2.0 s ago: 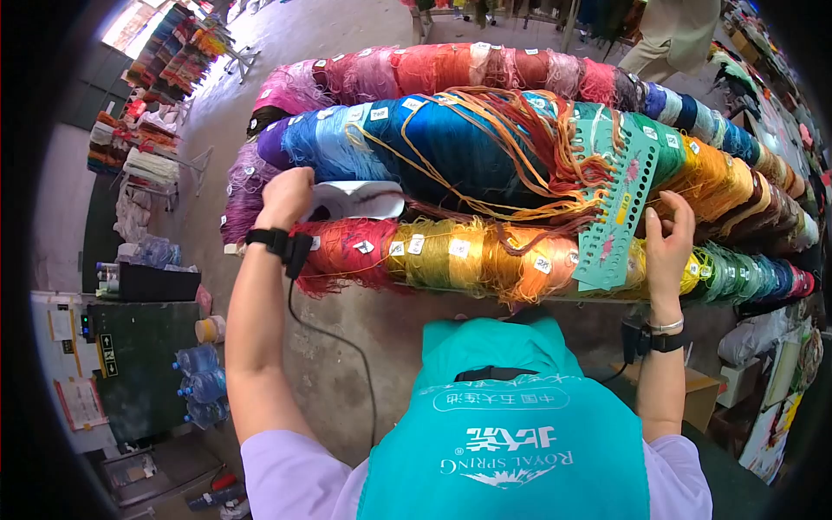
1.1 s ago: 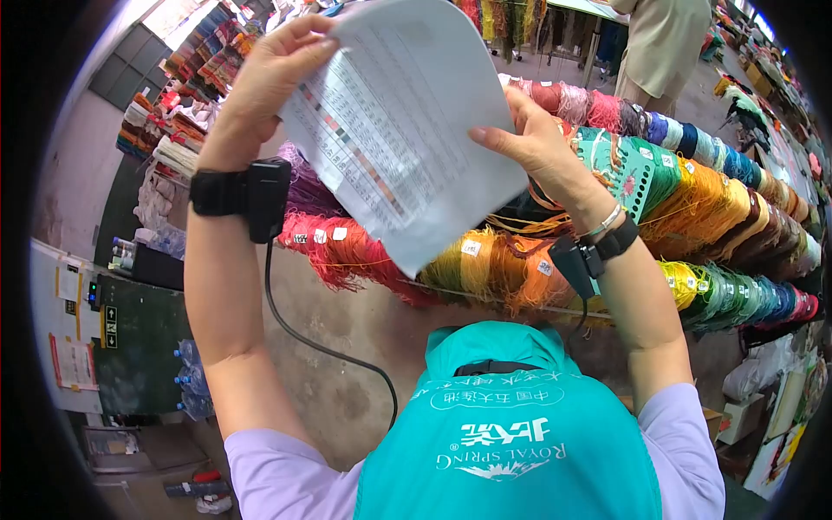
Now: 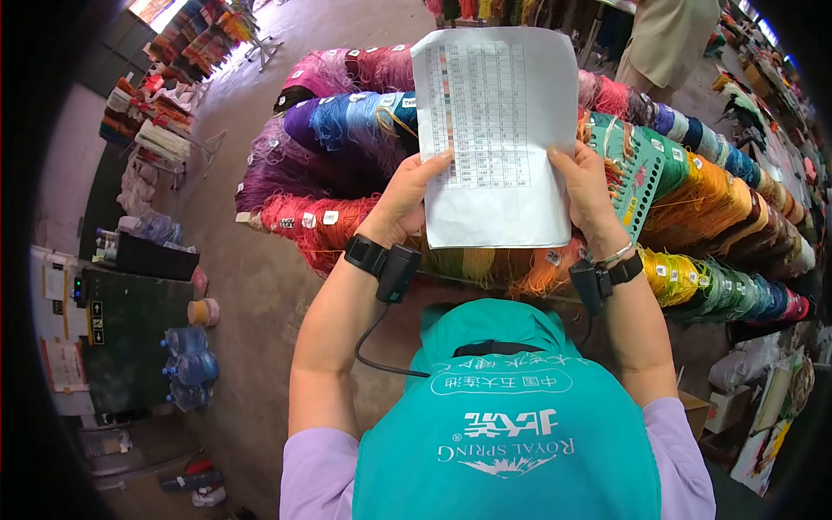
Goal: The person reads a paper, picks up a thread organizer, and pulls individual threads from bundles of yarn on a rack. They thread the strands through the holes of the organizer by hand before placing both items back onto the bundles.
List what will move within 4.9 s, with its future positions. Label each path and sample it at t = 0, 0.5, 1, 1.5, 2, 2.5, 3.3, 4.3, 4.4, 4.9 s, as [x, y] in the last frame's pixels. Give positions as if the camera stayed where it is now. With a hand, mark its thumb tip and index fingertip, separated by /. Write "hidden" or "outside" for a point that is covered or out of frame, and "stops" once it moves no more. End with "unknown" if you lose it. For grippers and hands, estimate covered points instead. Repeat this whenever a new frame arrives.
white printed paper chart: [497, 136] [496, 137] [491, 140] [490, 143] [485, 148] [482, 145] [480, 152] [476, 150] [477, 148] [486, 117]
teal thread organizer with threads: [637, 186] [637, 186] [637, 186] [637, 186] [613, 212] [613, 208] [617, 211] [619, 212] [619, 212] [732, 188]
left hand: [451, 153]/[465, 153] [452, 169]/[465, 160] [452, 178]/[465, 161] [452, 178]/[465, 160] [445, 181]/[458, 163] [442, 177]/[455, 161] [426, 180]/[439, 157] [425, 183]/[435, 156] [426, 183]/[436, 156] [464, 168]/[468, 139]
right hand: [550, 148]/[541, 140] [547, 150]/[540, 142] [594, 159]/[603, 138] [652, 214]/[668, 205] [640, 217]/[651, 208] [644, 230]/[652, 221] [639, 237]/[644, 226] [636, 235]/[639, 226] [634, 230]/[638, 221] [714, 206]/[709, 183]

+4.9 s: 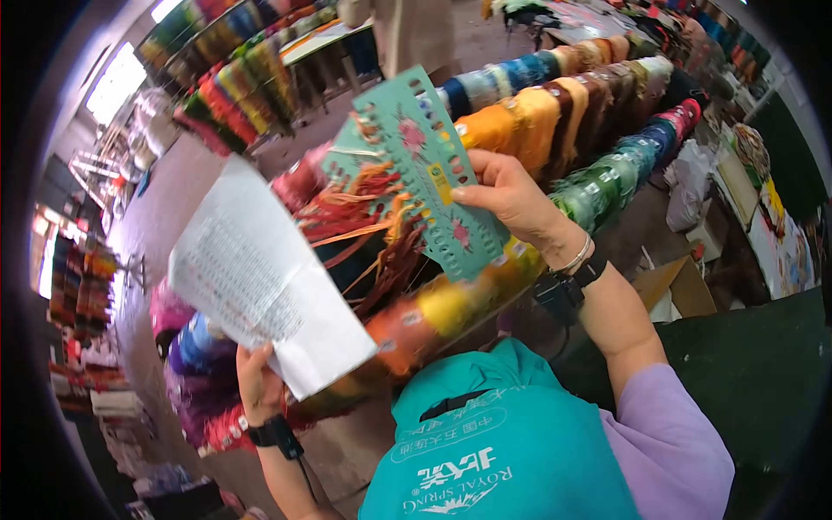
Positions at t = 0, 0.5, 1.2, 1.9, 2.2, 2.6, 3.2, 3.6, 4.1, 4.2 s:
white printed paper chart: [266, 279] [354, 255] [396, 278] [432, 271] stops
teal thread organizer with threads: [429, 179] [563, 135] [595, 155] stops
bunch of taupe thread strands: hidden hidden hidden [623, 89] [625, 89] [623, 88] [618, 92] [627, 88] [653, 105] [654, 108]
left hand: [269, 346]/[261, 317] [378, 276]/[366, 256] [372, 278]/[359, 274] [508, 82]/[510, 76] [600, 79]/[602, 69] [612, 88]/[614, 69] [612, 89]/[614, 68] [614, 90]/[620, 65] stops
right hand: [456, 192]/[437, 173] [576, 148]/[564, 139] [617, 93]/[617, 93] [629, 93]/[628, 95] [632, 94]/[630, 96] [630, 95]/[628, 97] [621, 103]/[622, 101] [634, 95]/[630, 97] [681, 129]/[677, 131] [681, 130]/[676, 131]

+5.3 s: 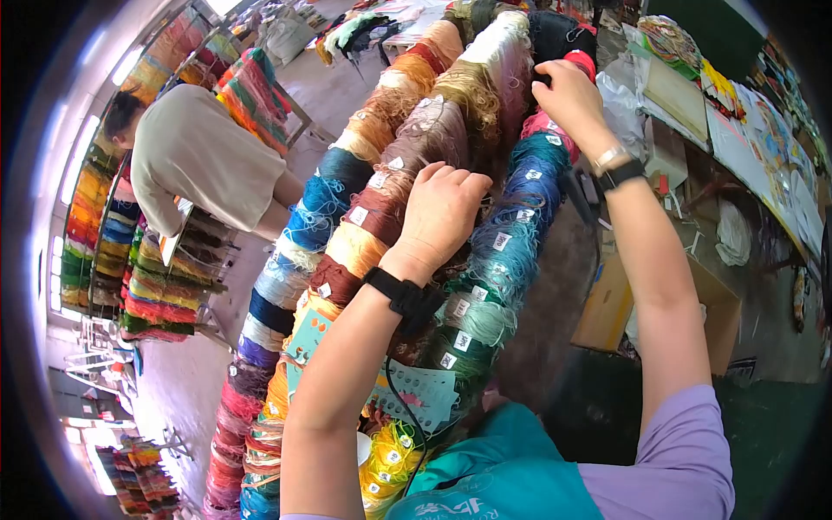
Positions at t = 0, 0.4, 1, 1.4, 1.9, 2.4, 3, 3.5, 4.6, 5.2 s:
bunch of taupe thread strands: [491, 195] [492, 173] [639, 207] [515, 256] [409, 393] [379, 426] [393, 419] [393, 342] [402, 290] [345, 382]
left hand: [478, 191]/[486, 183] [466, 173]/[459, 136] [427, 181]/[413, 135] [490, 263]/[500, 257] [392, 416]/[407, 394] [362, 437]/[379, 418] [379, 428]/[393, 408] [371, 348]/[388, 329] [383, 288]/[399, 277] [323, 381]/[340, 370]
right hand: [533, 88]/[537, 72] [504, 184]/[500, 195] [763, 178]/[757, 170] [620, 200]/[595, 196] [416, 404]/[406, 408] [393, 435]/[382, 433] [409, 425]/[398, 425] [510, 210]/[500, 205] [449, 162]/[456, 164] unknown

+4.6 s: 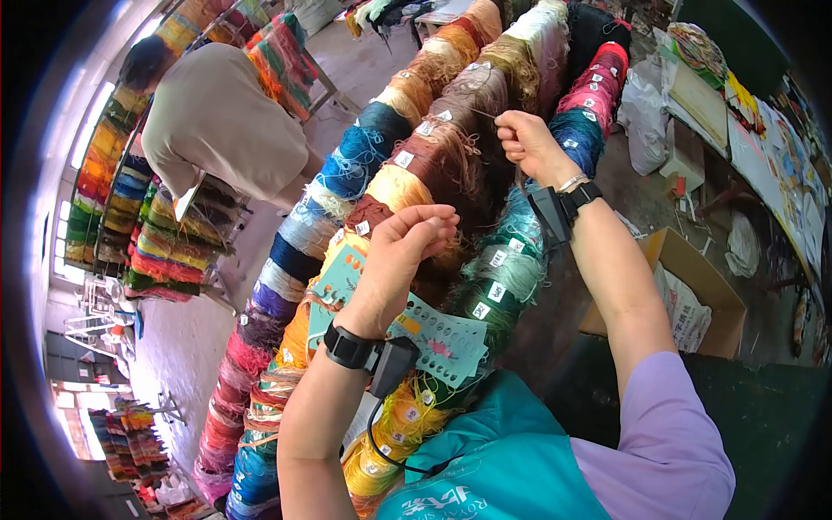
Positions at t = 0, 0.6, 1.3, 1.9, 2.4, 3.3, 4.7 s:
teal thread organizer with threads: [410, 321] [410, 321] [410, 321] [410, 321] [410, 321] [277, 365] [349, 339]
bunch of taupe thread strands: [454, 224] [387, 312] [432, 454] [395, 451] [409, 413] [274, 458] [352, 363]
left hand: [436, 218]/[451, 211] [363, 309]/[383, 299] [406, 467]/[403, 418] [396, 455]/[414, 451] [395, 411]/[413, 400] [255, 456]/[270, 452] [374, 402]/[387, 385]

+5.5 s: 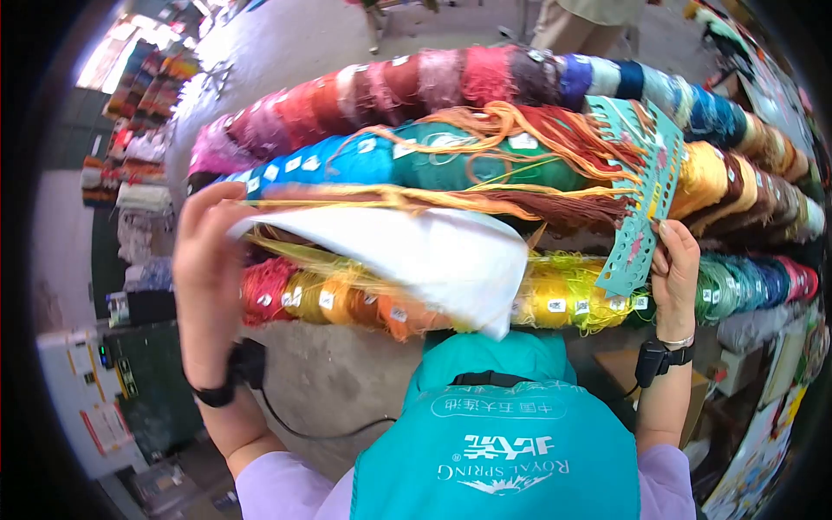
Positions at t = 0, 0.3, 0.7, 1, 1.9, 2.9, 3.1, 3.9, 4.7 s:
white printed paper chart: [422, 257] [253, 292] [120, 288] [175, 313] [254, 262] [252, 274] stops
teal thread organizer with threads: [649, 198] [648, 197] [645, 192] [640, 192] [622, 214] [642, 221] [647, 219] [648, 222] [650, 215]
left hand: [242, 227]/[251, 202] [113, 269]/[119, 250] [79, 321]/[76, 310] [122, 242]/[126, 231] [225, 245]/[223, 214] [585, 248]/[590, 252] [584, 259]/[588, 259] [569, 257]/[580, 256] [577, 257]/[579, 259]
right hand: [667, 225]/[657, 225] [665, 224]/[656, 222] [663, 220]/[655, 220] [659, 219]/[650, 221] [633, 244]/[629, 248] [663, 226]/[658, 229] [666, 232]/[663, 235] [594, 265]/[597, 260] [591, 261]/[596, 257]

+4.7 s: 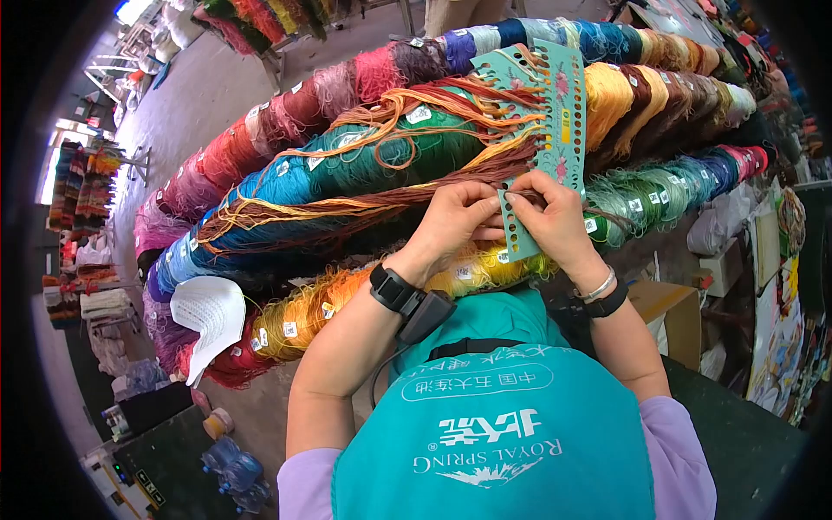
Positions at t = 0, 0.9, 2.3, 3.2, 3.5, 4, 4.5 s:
teal thread organizer with threads: [553, 134] [552, 134] [558, 139] [563, 134] [555, 142] [556, 141] [596, 161]
bunch of taupe thread strands: [533, 199] [511, 192] [494, 204] [400, 222] [389, 246] [400, 224] [484, 191]
left hand: [498, 198]/[503, 201] [493, 199]/[497, 198] [497, 204]/[503, 207] [281, 235]/[285, 266] [297, 276]/[292, 294] [179, 241]/[195, 270] [201, 150]/[200, 149]
right hand: [513, 197]/[517, 192] [517, 197]/[516, 189] [496, 207]/[508, 187] [510, 222]/[514, 195] [496, 227]/[496, 202] [490, 238]/[498, 213] [618, 164]/[622, 157]

